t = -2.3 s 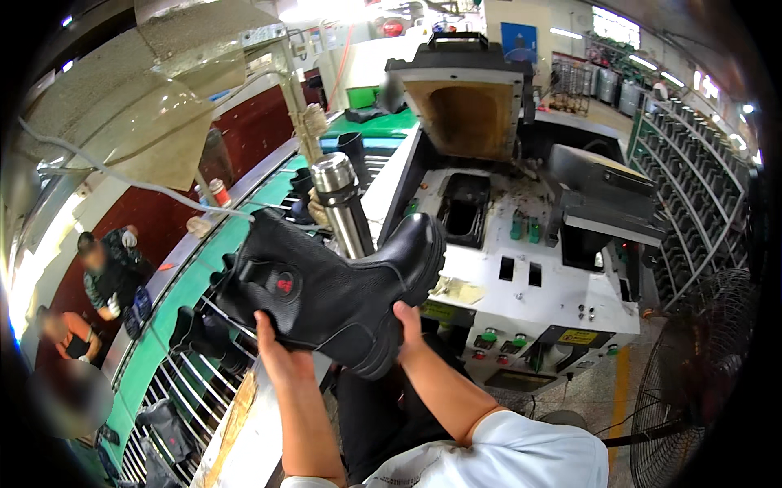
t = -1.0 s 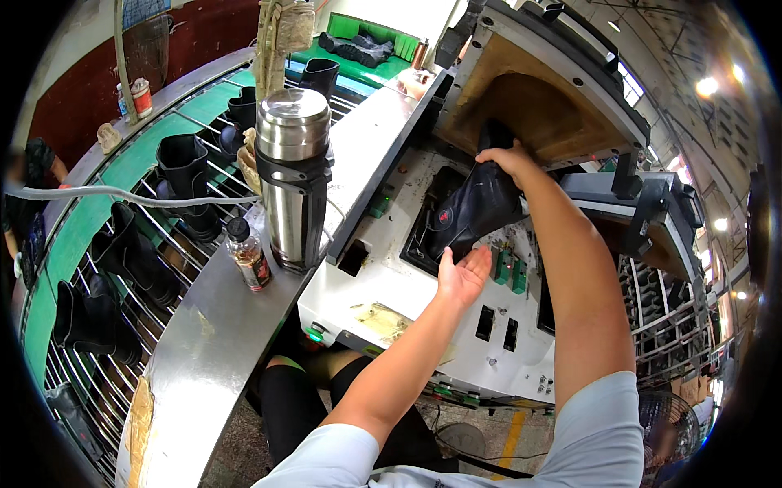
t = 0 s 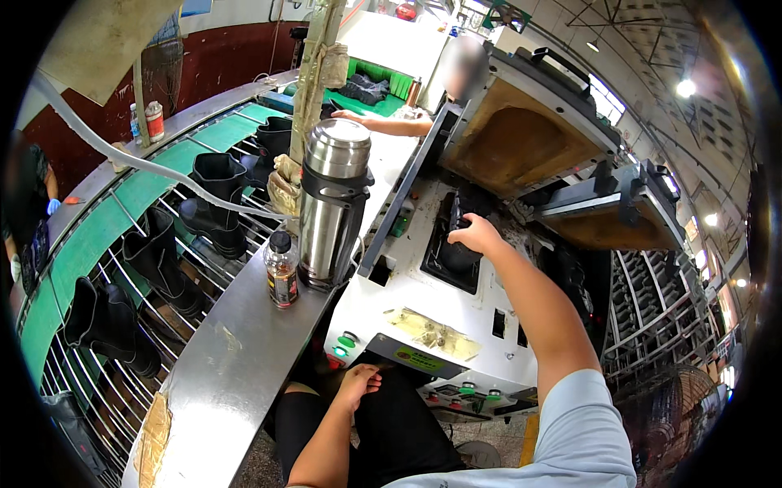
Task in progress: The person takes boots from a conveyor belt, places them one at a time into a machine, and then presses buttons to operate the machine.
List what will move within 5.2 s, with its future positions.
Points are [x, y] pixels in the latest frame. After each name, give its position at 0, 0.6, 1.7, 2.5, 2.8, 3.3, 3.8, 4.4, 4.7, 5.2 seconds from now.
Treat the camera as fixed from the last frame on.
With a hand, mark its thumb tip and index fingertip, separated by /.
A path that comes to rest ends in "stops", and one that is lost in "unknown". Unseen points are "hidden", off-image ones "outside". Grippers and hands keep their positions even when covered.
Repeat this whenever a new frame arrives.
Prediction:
black boot with red logo: [457, 243] [510, 268] stops
black boot: [569, 276] [569, 276] [597, 271] [435, 426] [161, 473] [86, 387] [78, 381] [89, 376] stops
left hand: [372, 369]/[377, 371] [342, 379]/[317, 356] [326, 383]/[330, 380] [385, 463]/[416, 408] outside/[177, 465] [106, 391]/[94, 393] [104, 382]/[91, 381] [159, 462]/[145, 458] [164, 464]/[154, 462] [168, 470]/[162, 471]
right hand: [452, 239]/[467, 218] [474, 257]/[492, 230] [600, 283]/[626, 271] [481, 486]/[494, 397] [390, 450]/[384, 433] [445, 437]/[449, 439] [442, 441]/[448, 444] [433, 442]/[439, 446] [425, 443]/[427, 441] [438, 452]/[438, 450]

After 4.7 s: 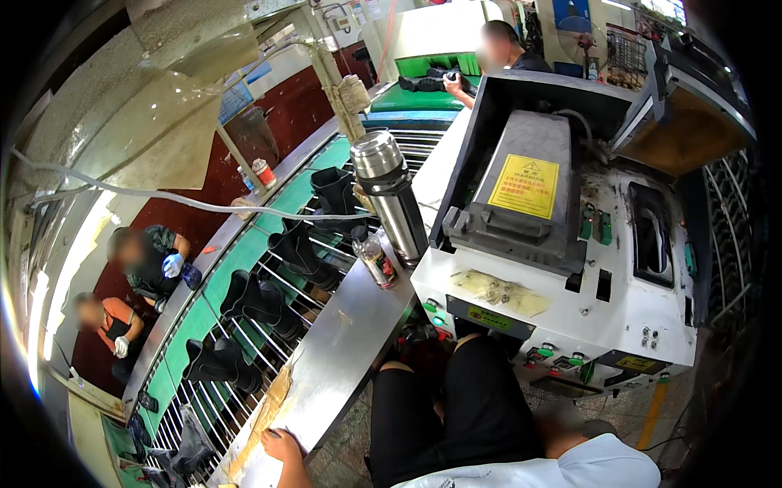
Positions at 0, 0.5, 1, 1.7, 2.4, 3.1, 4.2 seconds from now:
black boot with red logo: hidden hidden hidden hidden hidden [529, 222] [551, 195]
right hand: [532, 418]/[536, 417] [541, 428]/[543, 427] [539, 425]/[543, 423] [545, 428]/[547, 429] [543, 430]/[547, 429] [545, 428]/[548, 428] [531, 161]/[564, 137]

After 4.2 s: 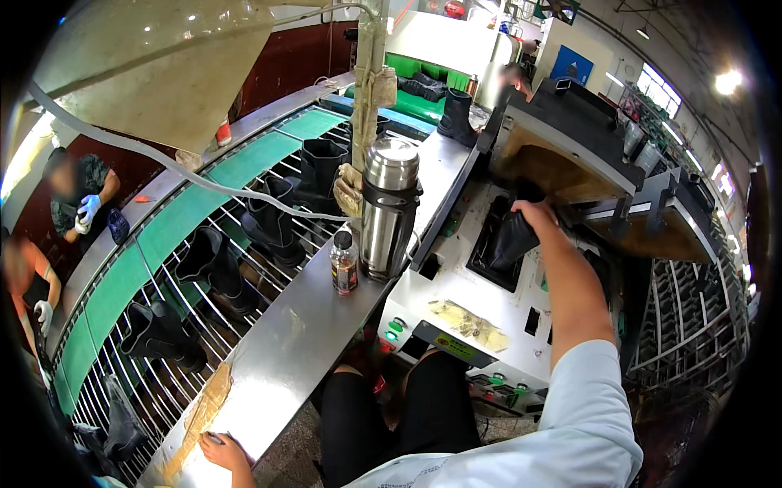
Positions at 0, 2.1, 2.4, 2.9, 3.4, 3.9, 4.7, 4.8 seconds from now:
black boot with red logo: [514, 235] [134, 383] [131, 385] [148, 391] stops
left hand: [216, 437]/[205, 435] [165, 386]/[155, 383] [165, 391]/[153, 391] [203, 442]/[195, 440] [355, 362]/[349, 368] [399, 372]/[392, 374] [391, 373]/[384, 375] [391, 372]/[384, 375]
right hand: [519, 208]/[551, 195] [482, 427]/[483, 427] [478, 426]/[479, 426] [474, 432]/[475, 430] [388, 396]/[390, 382] [375, 401]/[370, 399] [366, 401]/[362, 398] [366, 400]/[361, 398]

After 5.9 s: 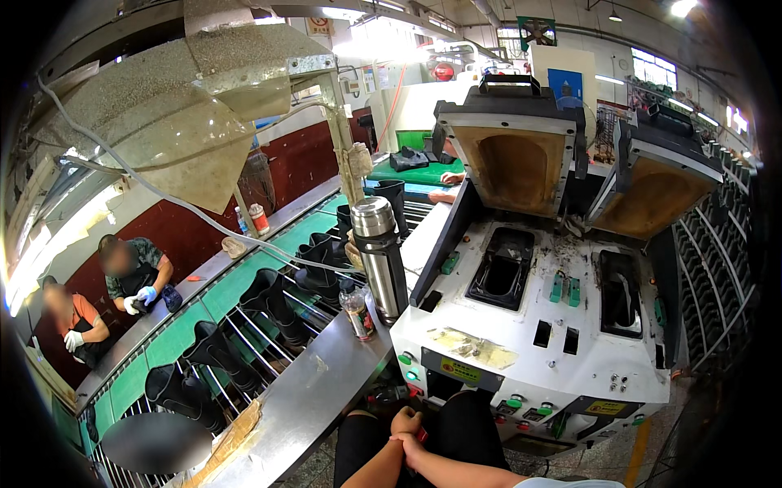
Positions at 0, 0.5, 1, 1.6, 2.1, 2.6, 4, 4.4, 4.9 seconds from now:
left hand: [419, 413]/[414, 417] [421, 413]/[418, 417] [385, 401]/[387, 405] [407, 401]/[397, 412] [397, 415]/[395, 417] [405, 429]/[392, 430] [233, 483]/outside stops
right hand: [390, 436]/[388, 439] [393, 436]/[392, 438] [388, 434]/[378, 434] [390, 432]/[382, 435] [387, 436]/[380, 436] [385, 437]/[381, 435] [439, 427]/[430, 421] [447, 427]/[438, 417] [448, 428]/[440, 419]

